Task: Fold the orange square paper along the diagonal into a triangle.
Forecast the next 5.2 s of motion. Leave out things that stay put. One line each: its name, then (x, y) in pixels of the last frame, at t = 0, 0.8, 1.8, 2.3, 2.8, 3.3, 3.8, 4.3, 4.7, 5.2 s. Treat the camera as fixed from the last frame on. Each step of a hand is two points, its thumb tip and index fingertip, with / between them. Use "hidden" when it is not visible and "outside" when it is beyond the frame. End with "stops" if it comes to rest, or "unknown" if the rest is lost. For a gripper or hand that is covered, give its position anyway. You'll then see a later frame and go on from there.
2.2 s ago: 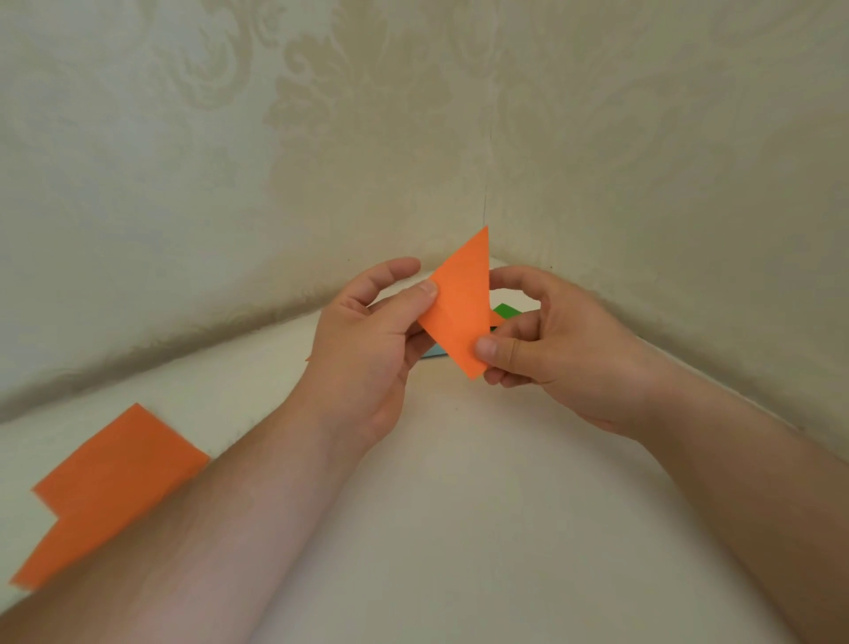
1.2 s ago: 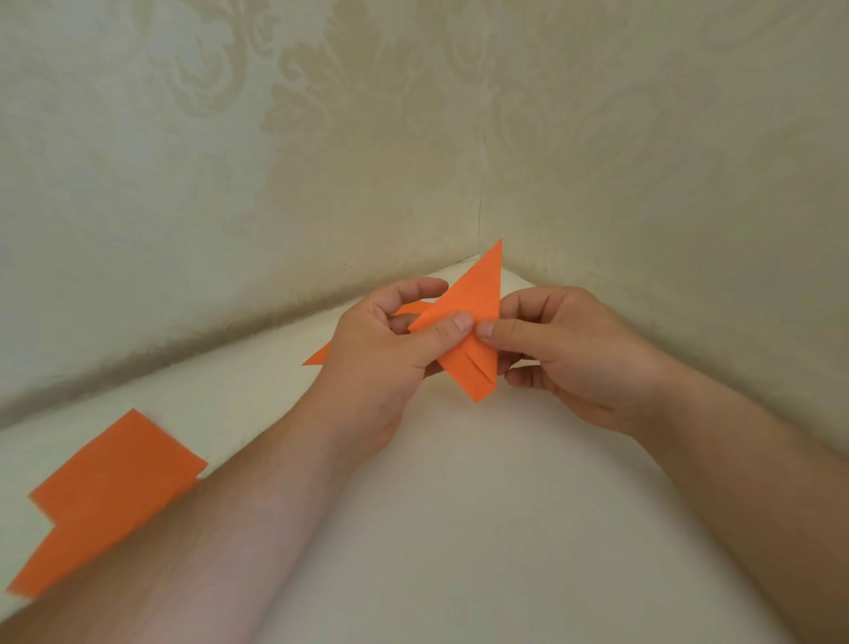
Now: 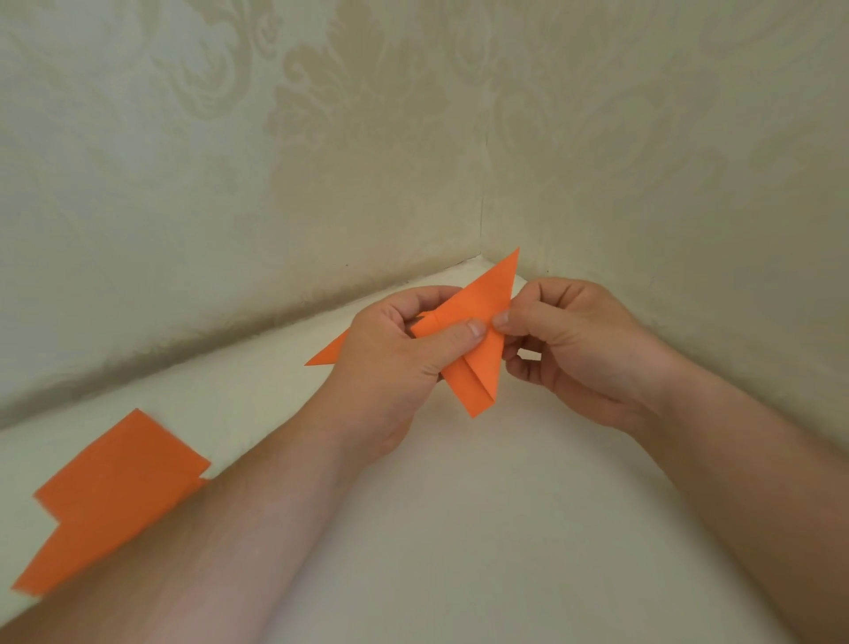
orange square paper: (475, 329) (481, 352) (463, 329) (459, 322) (458, 318) (419, 291) (462, 304) (484, 264) (508, 251) (493, 275)
left hand: (478, 329)/(474, 302) (480, 352)/(485, 336) (458, 323)/(456, 324) (453, 317)/(453, 323) (448, 311)/(449, 311) (403, 303)/(409, 278) (457, 317)/(456, 290) (452, 310)/(453, 281) (450, 297)/(450, 281) (445, 298)/(447, 296)
right hand: (487, 323)/(520, 328) (510, 289)/(517, 294) (480, 323)/(485, 349) (477, 321)/(486, 350) (488, 317)/(506, 354) (497, 287)/(504, 309) (496, 297)/(490, 295) (502, 310)/(497, 283) (509, 293)/(505, 282) (495, 283)/(507, 299)

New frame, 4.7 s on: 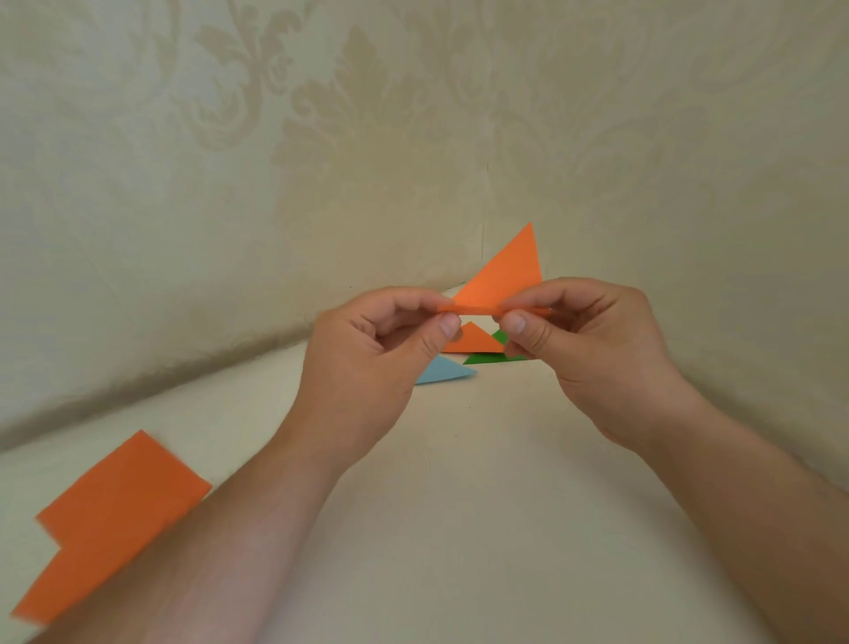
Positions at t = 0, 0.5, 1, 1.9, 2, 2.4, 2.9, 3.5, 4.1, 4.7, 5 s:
orange square paper: (507, 279) (493, 301) (486, 319) (505, 384) (506, 387) (501, 384) (491, 379) (484, 339) (490, 319) (467, 334) (454, 356)
left hand: (450, 323)/(450, 307) (445, 323)/(448, 321) (452, 331)/(457, 314) (453, 340)/(465, 338) (463, 347)/(472, 348) (462, 346)/(462, 346) (446, 337)/(451, 335) (486, 381)/(482, 322) (472, 361)/(471, 318) (428, 303)/(437, 303) (431, 306)/(428, 295)
right hand: (507, 320)/(504, 310) (494, 308)/(506, 325) (508, 308)/(503, 313) (483, 341)/(483, 349) (478, 346)/(480, 355) (485, 353)/(499, 357) (490, 342)/(499, 356) (499, 305)/(489, 322) (524, 311)/(511, 261) (490, 368)/(478, 294) (477, 349)/(473, 357)

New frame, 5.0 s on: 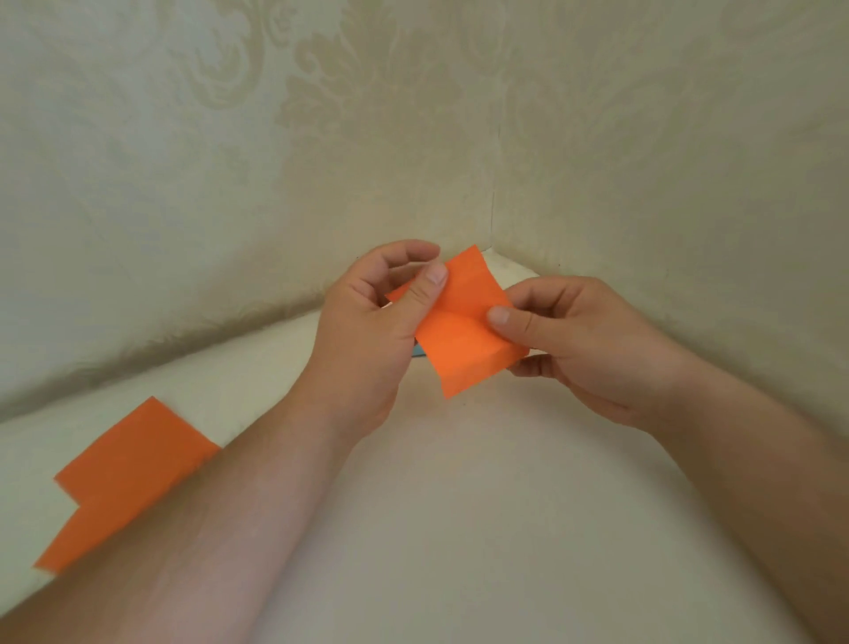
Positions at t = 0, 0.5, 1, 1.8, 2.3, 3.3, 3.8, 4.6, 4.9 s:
orange square paper: (464, 323) (493, 280) (474, 272) (487, 242) (491, 232) (477, 259) (477, 271) (466, 278) (476, 277)
left hand: (442, 272)/(438, 261) (483, 321)/(490, 296) (445, 301)/(448, 281) (461, 294)/(459, 278) (459, 289)/(452, 282) (472, 307)/(459, 278) (468, 321)/(472, 299) (457, 325)/(455, 345) (458, 318)/(458, 331)
right hand: (488, 316)/(483, 325) (528, 269)/(559, 265) (496, 337)/(479, 310) (507, 300)/(514, 290) (510, 285)/(531, 288) (498, 297)/(525, 264) (484, 334)/(481, 338) (487, 333)/(506, 341) (495, 330)/(521, 339)

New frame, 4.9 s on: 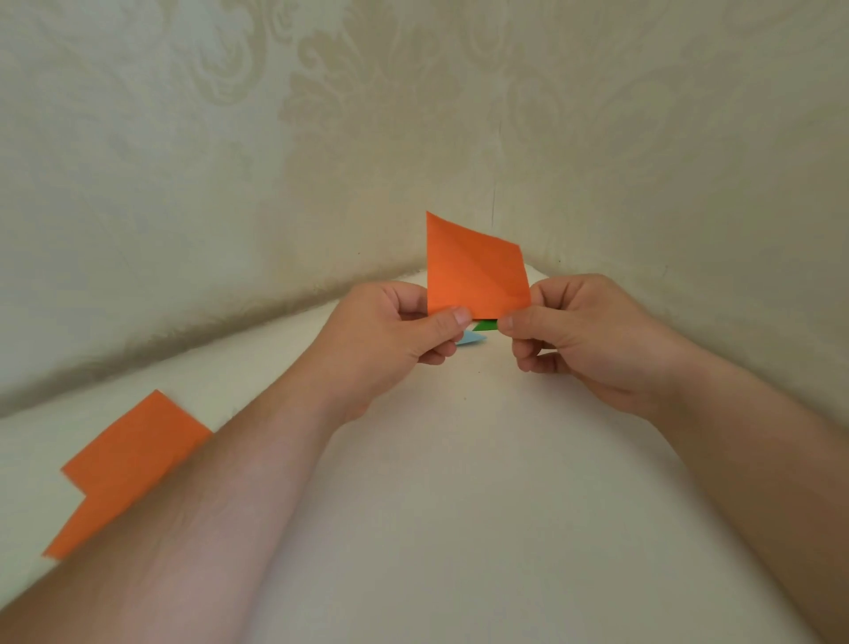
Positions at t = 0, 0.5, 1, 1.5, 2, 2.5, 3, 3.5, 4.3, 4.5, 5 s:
orange square paper: (476, 272) (481, 287) (499, 300) (500, 376) (511, 362) (507, 364) (511, 365) (514, 356) (531, 340) (536, 342) (543, 335)
left hand: (459, 313)/(459, 326) (449, 328)/(459, 338) (457, 322)/(464, 326) (488, 329)/(471, 306) (481, 339)/(495, 301) (479, 309)/(494, 288) (481, 309)/(493, 285) (478, 309)/(483, 294) (491, 314)/(479, 306) (488, 315)/(483, 302) (496, 323)/(497, 289)
right hand: (496, 325)/(521, 333) (503, 337)/(520, 342) (508, 315)/(502, 273) (494, 316)/(485, 303) (502, 309)/(500, 304) (500, 301)/(494, 308) (496, 292)/(499, 298) (499, 305)/(510, 296) (497, 325)/(505, 303) (497, 317)/(500, 303) (504, 297)/(499, 303)

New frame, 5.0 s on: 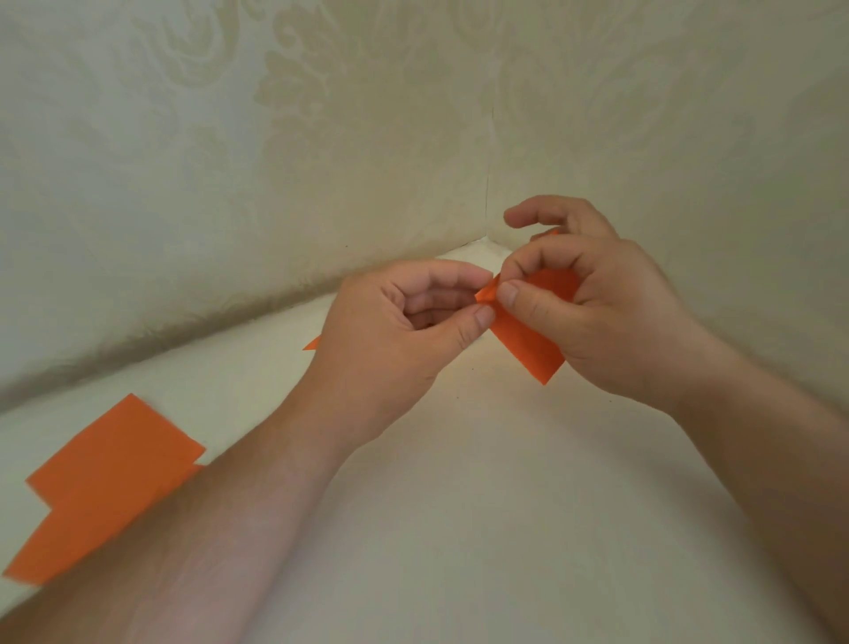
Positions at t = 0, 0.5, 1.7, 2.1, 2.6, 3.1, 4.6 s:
orange square paper: (539, 329) (521, 332) (517, 361) (513, 360) (520, 366) (515, 371) (501, 368)
left hand: (489, 318)/(490, 281) (470, 296)/(472, 286) (465, 312)/(468, 302) (472, 315)/(474, 299) (474, 324)/(471, 290) (480, 321)/(465, 276) (482, 326)/(477, 292)
right hand: (497, 289)/(492, 296) (488, 282)/(495, 293) (485, 322)/(497, 303) (492, 311)/(497, 303) (501, 312)/(485, 299) (491, 315)/(493, 328) (483, 306)/(491, 322)

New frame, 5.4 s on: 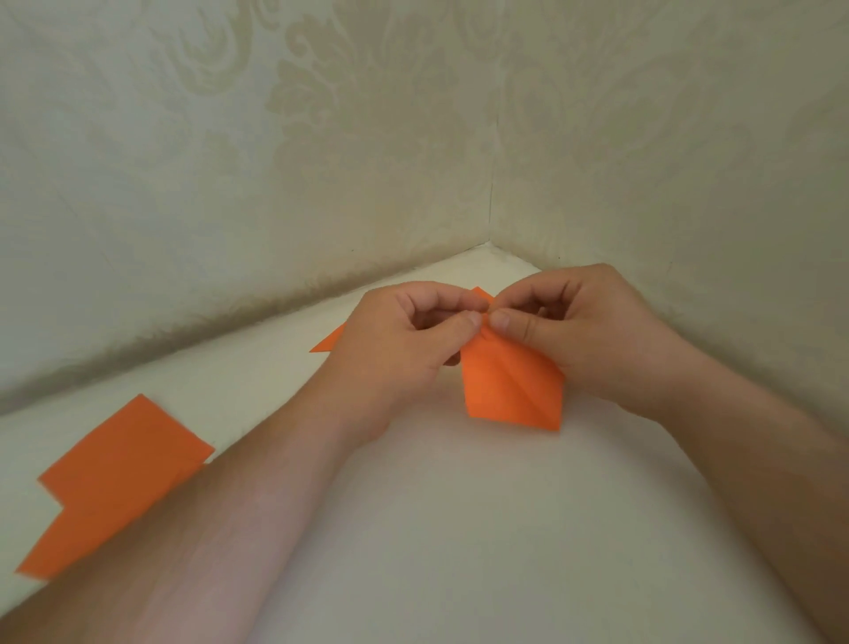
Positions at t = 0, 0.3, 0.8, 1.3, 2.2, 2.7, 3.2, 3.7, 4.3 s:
orange square paper: (512, 368) (487, 288) (516, 284) (515, 292) (534, 313) (527, 322) (500, 316) (507, 311) (483, 278)
left hand: (474, 317)/(488, 309) (435, 306)/(440, 297) (461, 305)/(473, 304) (459, 301)/(456, 308) (476, 311)/(489, 302) (472, 308)/(476, 304) (453, 291)/(460, 297) (456, 298)/(470, 295) (433, 288)/(446, 275)
right hand: (488, 315)/(484, 315) (520, 301)/(503, 237) (507, 292)/(510, 287) (509, 274)/(520, 301) (495, 306)/(489, 302) (497, 307)/(500, 318) (492, 302)/(506, 308) (505, 294)/(523, 274) (517, 294)/(526, 250)

